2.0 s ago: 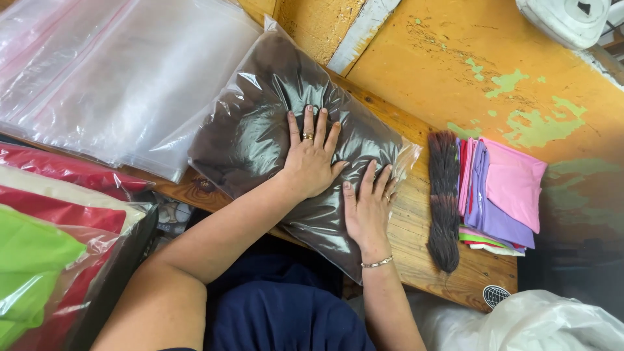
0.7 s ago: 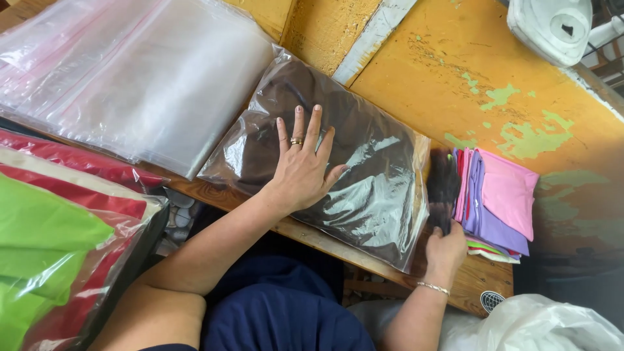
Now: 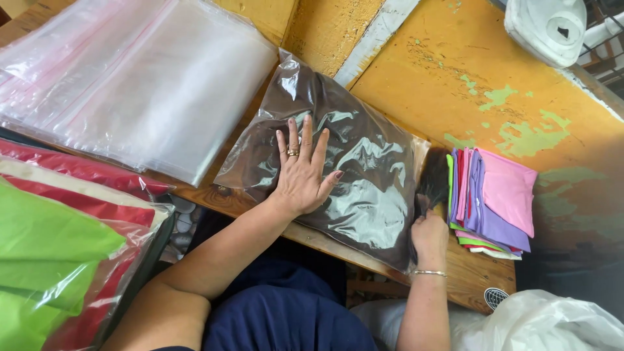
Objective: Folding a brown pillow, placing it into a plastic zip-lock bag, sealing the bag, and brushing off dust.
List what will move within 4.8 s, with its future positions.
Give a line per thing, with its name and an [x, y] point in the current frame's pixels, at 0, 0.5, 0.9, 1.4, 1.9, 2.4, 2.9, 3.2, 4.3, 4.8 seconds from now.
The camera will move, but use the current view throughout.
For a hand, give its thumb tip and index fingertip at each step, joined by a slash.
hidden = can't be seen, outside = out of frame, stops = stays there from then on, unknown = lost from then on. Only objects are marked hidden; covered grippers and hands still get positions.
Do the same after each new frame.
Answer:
brown pillow in clear zip-lock bag: [327, 164] [341, 164] [384, 174] [368, 175] [353, 179] [351, 175] stops
dark feather duster: [427, 200] [349, 156] [368, 173] [347, 181] [409, 187] [435, 208] [426, 199] [389, 170] [444, 209] [417, 202]
left hand: [343, 173]/[326, 129] [330, 179]/[315, 125] [343, 160]/[322, 120] [321, 146]/[335, 116] [333, 178]/[308, 164] [345, 164]/[336, 133] [342, 166]/[335, 134] [344, 164]/[327, 110] [355, 168]/[337, 123] [345, 170]/[333, 133]
right hand: [422, 215]/[427, 209] [365, 190]/[362, 172] [364, 202]/[369, 185] [354, 216]/[354, 197] [402, 223]/[404, 209] [429, 231]/[435, 221] [421, 226]/[424, 215] [386, 206]/[388, 190] [436, 230]/[442, 219] [413, 231]/[417, 216]

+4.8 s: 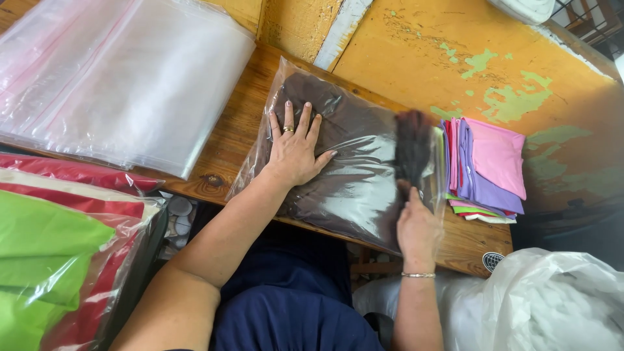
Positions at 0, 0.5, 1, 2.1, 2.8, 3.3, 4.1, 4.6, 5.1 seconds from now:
brown pillow in clear zip-lock bag: [336, 161] [342, 163] [339, 158] [317, 152] [316, 148] [313, 155] [316, 150] [312, 155] [313, 155]
dark feather duster: [409, 177] [360, 178] [438, 195] [445, 197] stops
left hand: [333, 153]/[318, 118] [332, 152]/[317, 116] [317, 152]/[303, 110] [359, 138]/[344, 110] [359, 140]/[348, 104] [345, 160]/[336, 124] [354, 121]/[343, 94] [347, 125]/[337, 101] [345, 124]/[334, 102]
right hand: [408, 206]/[411, 192] [373, 212]/[369, 193] [443, 218]/[448, 208] [396, 175]/[401, 165] [430, 158]/[416, 149] [408, 186]/[410, 190] [347, 151]/[370, 132] [343, 154]/[364, 134] [342, 153]/[362, 133]

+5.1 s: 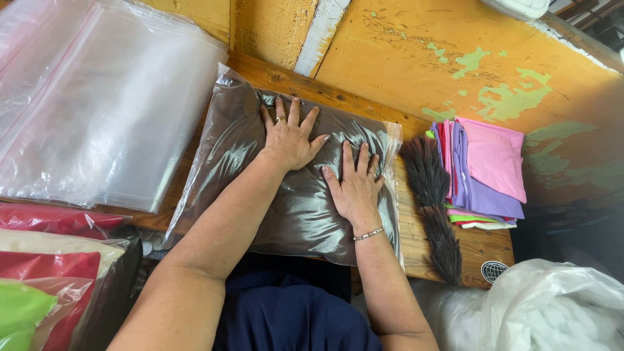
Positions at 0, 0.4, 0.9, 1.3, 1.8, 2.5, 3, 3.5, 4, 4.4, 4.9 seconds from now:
left hand: [326, 136]/[315, 111] [322, 127]/[314, 107] [343, 113]/[325, 82] [314, 126]/[296, 99] [312, 127]/[297, 100] [315, 123]/[296, 99] [312, 125]/[295, 99] [311, 129]/[295, 103] [313, 129]/[295, 102] [314, 125]/[296, 100] [304, 123]/[282, 90]
right hand: [324, 168]/[345, 144] [322, 167]/[345, 143] [325, 165]/[348, 141] [344, 165]/[359, 148] [308, 125]/[330, 101] [313, 132]/[331, 112] [312, 133]/[330, 112] [310, 137]/[330, 114] [328, 132]/[338, 116] [389, 145]/[403, 146] [387, 141]/[397, 142]

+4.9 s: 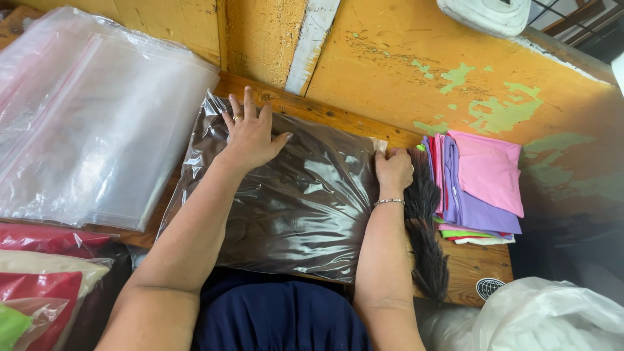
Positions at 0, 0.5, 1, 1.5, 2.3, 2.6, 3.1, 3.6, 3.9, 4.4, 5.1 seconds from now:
left hand: [289, 138]/[269, 106] [387, 152]/[388, 110] [394, 122]/[386, 127] [392, 137]/[392, 136] [393, 139]/[393, 137] [393, 133]/[394, 132] [393, 132]/[391, 132] [391, 137]/[390, 137] [393, 133]/[392, 133] [391, 123]/[389, 123] [390, 142]/[392, 136]
right hand: [379, 153]/[390, 154] [384, 143]/[386, 144] [395, 145]/[400, 142] [393, 145]/[395, 143] [391, 141]/[394, 139] [390, 140]/[390, 141] [391, 143]/[390, 148] [388, 150]/[387, 153] [392, 146]/[390, 148] [397, 156]/[396, 157] [384, 171]/[388, 171]

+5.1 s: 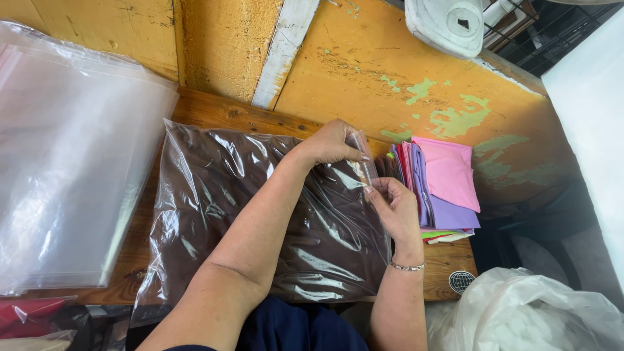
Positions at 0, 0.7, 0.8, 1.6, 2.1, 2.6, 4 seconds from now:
left hand: [369, 159]/[370, 153] [367, 155]/[367, 149] [366, 155]/[366, 149] [362, 151]/[362, 145] [356, 147]/[356, 142] [358, 141]/[360, 134] [356, 147]/[359, 143]
right hand: [365, 187]/[367, 186] [375, 195]/[373, 197] [375, 194]/[373, 198] [381, 211]/[376, 216] [383, 222]/[379, 225] [382, 220]/[384, 222] [374, 216]/[373, 216]

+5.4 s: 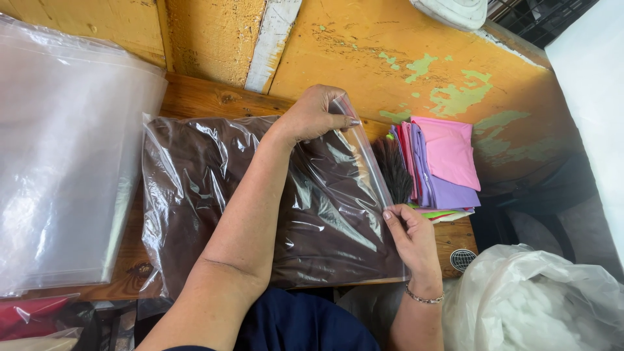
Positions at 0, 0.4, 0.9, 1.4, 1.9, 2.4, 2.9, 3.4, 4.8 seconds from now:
right hand: [386, 210]/[381, 215] [387, 213]/[383, 216] [394, 233]/[390, 229] [391, 232]/[390, 234] [389, 231]/[393, 220] [380, 231]/[383, 232] [377, 228]/[381, 231] [379, 222]/[378, 223] [375, 216]/[375, 219]

